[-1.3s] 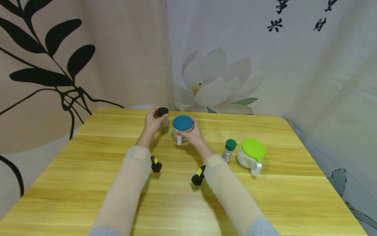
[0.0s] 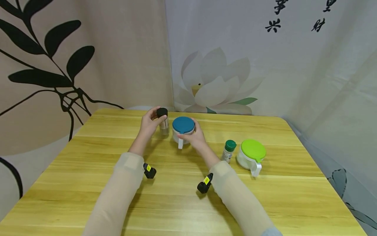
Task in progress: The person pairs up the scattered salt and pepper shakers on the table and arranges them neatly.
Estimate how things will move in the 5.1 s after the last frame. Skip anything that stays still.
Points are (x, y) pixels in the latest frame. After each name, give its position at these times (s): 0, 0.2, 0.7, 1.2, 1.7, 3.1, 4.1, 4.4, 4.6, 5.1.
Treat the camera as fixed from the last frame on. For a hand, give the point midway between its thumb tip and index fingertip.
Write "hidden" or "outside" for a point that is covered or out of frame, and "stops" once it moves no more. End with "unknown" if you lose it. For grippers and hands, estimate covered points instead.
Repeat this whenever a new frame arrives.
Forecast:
glass shaker with black cap: (163, 121) (164, 121) (164, 121) (163, 123) (162, 127) (161, 136) (159, 143) stops
white seasoning jar with blue lid: (183, 130) (184, 132) (184, 133) (185, 134) (185, 138) (184, 146) (183, 148) stops
left hand: (160, 111) (161, 112) (161, 112) (159, 114) (158, 117) (158, 126) (156, 133) stops
right hand: (181, 126) (181, 127) (182, 128) (182, 130) (183, 133) (182, 141) unknown

